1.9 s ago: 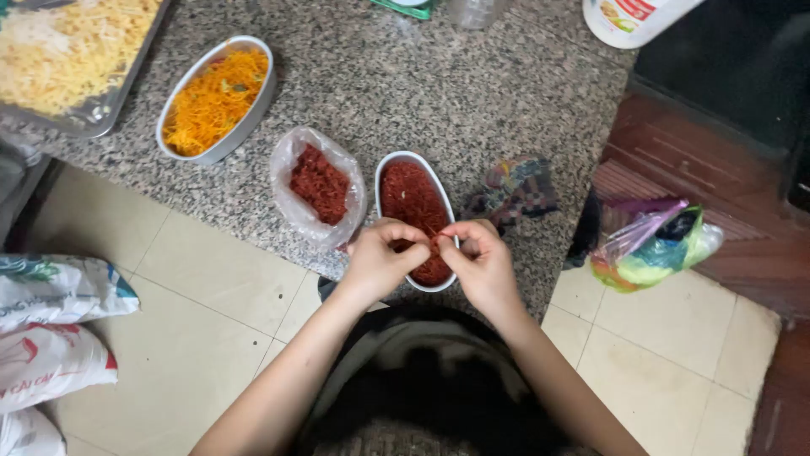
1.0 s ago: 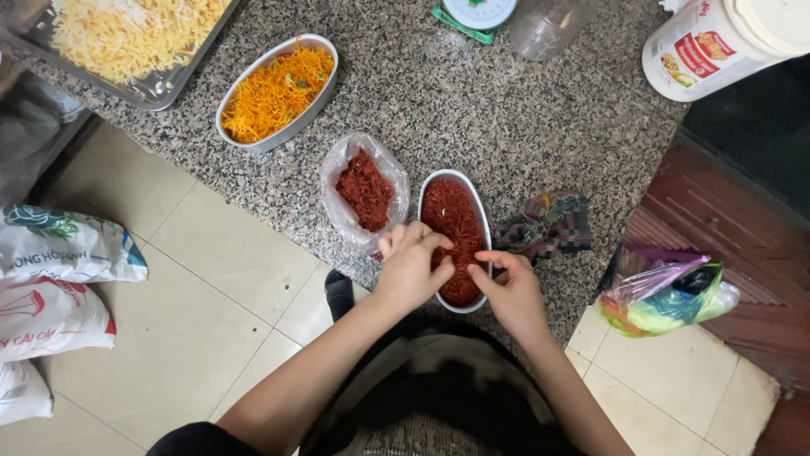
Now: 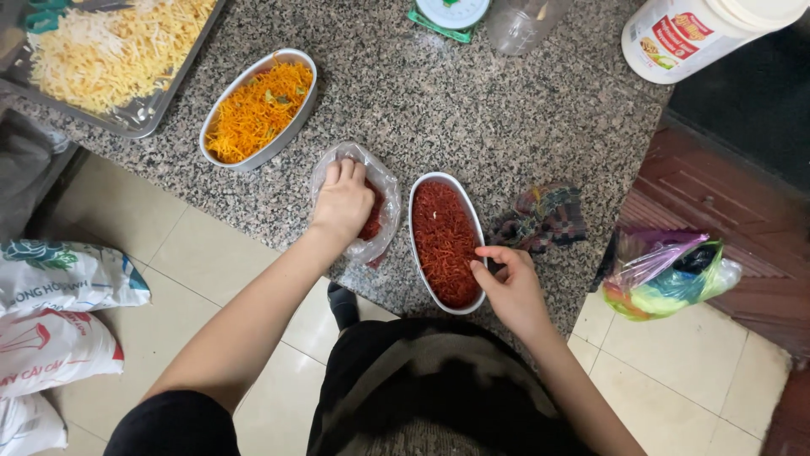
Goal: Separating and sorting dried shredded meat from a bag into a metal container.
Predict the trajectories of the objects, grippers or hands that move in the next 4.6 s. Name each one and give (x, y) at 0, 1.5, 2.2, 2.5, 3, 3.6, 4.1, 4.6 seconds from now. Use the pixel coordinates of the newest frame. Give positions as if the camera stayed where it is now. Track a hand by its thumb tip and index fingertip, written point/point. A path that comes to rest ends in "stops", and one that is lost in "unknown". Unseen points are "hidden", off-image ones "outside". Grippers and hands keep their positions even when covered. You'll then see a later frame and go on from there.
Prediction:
small strip of dried red meat: hidden (474, 252) (471, 258) (468, 257) (474, 261) (474, 256) (467, 261) (470, 268)
left hand: (356, 199)/(353, 191) (462, 263)/(461, 254) (460, 272)/(460, 262) (454, 268)/(455, 260) (469, 279)/(463, 271) (460, 272)/(461, 262) (461, 273)/(456, 264) (469, 283)/(460, 270)

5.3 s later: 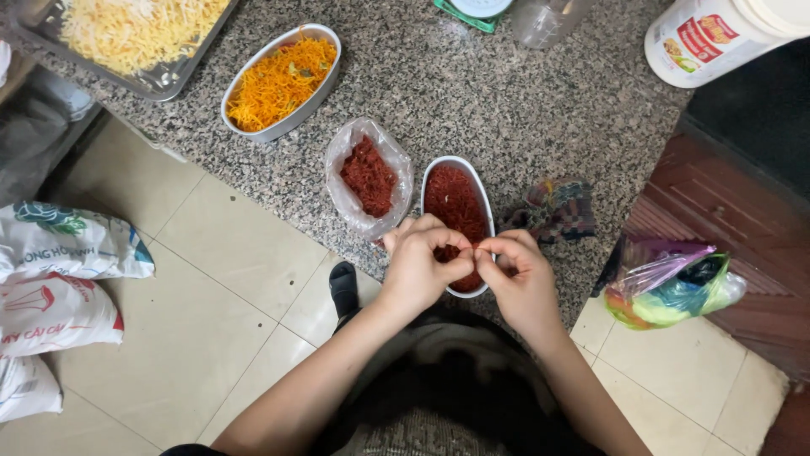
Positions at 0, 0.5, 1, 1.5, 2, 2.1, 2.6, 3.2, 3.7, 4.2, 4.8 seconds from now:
small strip of dried red meat: (473, 250) (455, 239) hidden hidden hidden hidden hidden hidden hidden hidden hidden
left hand: (470, 258)/(465, 251) (453, 244)/(443, 242) (457, 244)/(452, 230) (357, 182)/(359, 173) (373, 182)/(369, 186) (382, 176)/(378, 182) (383, 182)/(379, 186) (371, 186)/(367, 188) (361, 183)/(357, 179) (344, 175)/(349, 176) (344, 175)/(344, 172)
right hand: (479, 257)/(478, 251) (483, 244)/(491, 246) (474, 250)/(474, 241) (482, 254)/(481, 244) (473, 260)/(474, 250) (470, 260)/(471, 251) (467, 259)/(468, 250) (422, 254)/(418, 240) (423, 240)/(425, 224) (417, 229)/(432, 230) (372, 195)/(365, 168)

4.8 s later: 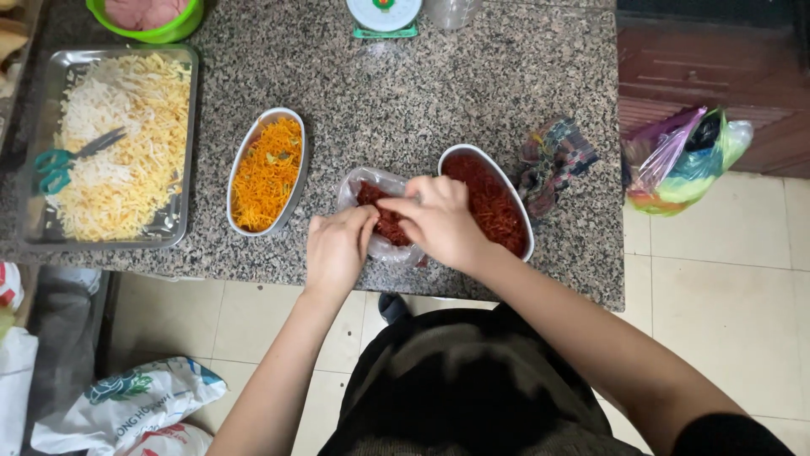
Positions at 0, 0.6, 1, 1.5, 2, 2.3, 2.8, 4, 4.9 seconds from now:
larger piece of dried red meat: (381, 212) (371, 205) (442, 200) (506, 189) (528, 193) (513, 199) (509, 190) (527, 193) (512, 192)
dark patterned cloth: (554, 162) (554, 162) (569, 162) (608, 137) stops
left hand: (375, 219)/(373, 216) (357, 207)/(367, 211) (426, 205)/(434, 211) (487, 199)/(494, 201) (519, 205)/(519, 209) (498, 216)/(506, 228) (500, 208)/(508, 213) (530, 210)/(527, 213) (515, 207)/(516, 201)
right hand: (405, 223)/(388, 203) (432, 209)/(433, 194) (556, 191)/(563, 179) (549, 186)/(542, 176) (540, 189)/(543, 181) (540, 191)/(541, 180) (530, 202)/(524, 194) (535, 206)/(530, 201) (532, 204)/(527, 195)

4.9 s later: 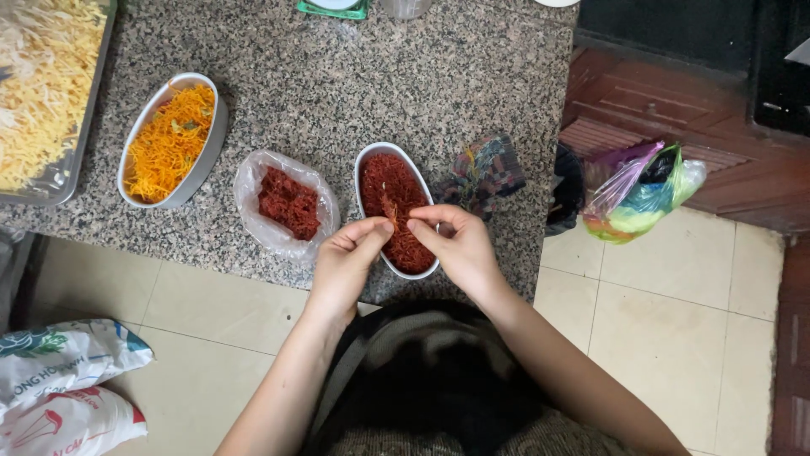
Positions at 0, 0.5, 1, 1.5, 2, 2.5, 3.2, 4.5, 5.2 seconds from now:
larger piece of dried red meat: (392, 213) (397, 214) (397, 215) (396, 209) (403, 214) (407, 220) (405, 214) (402, 211) (409, 214)
left hand: (385, 230)/(392, 224) (395, 232)/(399, 231) (396, 235)/(399, 236) (388, 233)/(395, 227) (397, 237)/(401, 238) (395, 241)/(402, 241) (398, 236)/(402, 235) (394, 230)/(398, 230) (405, 236)/(403, 236)

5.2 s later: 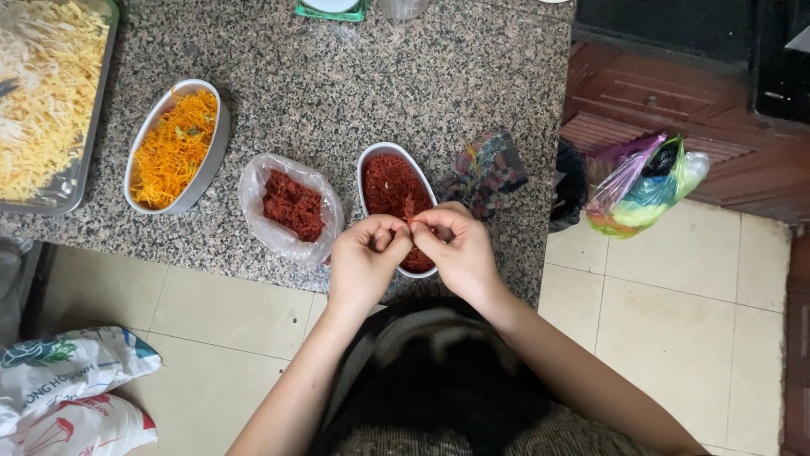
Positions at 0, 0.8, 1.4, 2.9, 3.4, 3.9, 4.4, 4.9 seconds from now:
right hand: (415, 230)/(415, 222) (421, 221)/(421, 215) (426, 226)/(426, 219) (424, 216)/(417, 210) (414, 226)/(411, 222) (418, 228)/(418, 215) (412, 231)/(413, 221) (412, 236)/(416, 224)

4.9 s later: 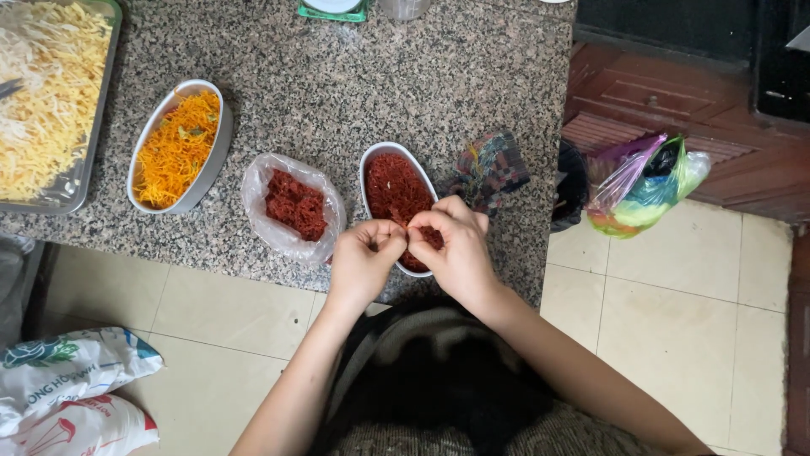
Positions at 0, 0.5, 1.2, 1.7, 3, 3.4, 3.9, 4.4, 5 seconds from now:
left hand: (400, 236)/(404, 241) (393, 233)/(398, 231) (402, 241)/(404, 243) (397, 236)/(400, 237) (393, 241)/(386, 237) (387, 237)/(383, 233) (382, 236)/(378, 233) (391, 239)/(387, 235) (383, 231)/(378, 229)
right hand: (411, 237)/(415, 226) (422, 228)/(425, 216) (417, 230)/(420, 224) (419, 231)/(427, 220) (404, 244)/(406, 228) (425, 220)/(416, 217) (409, 226)/(410, 210) (425, 221)/(415, 219) (417, 223)/(419, 214)

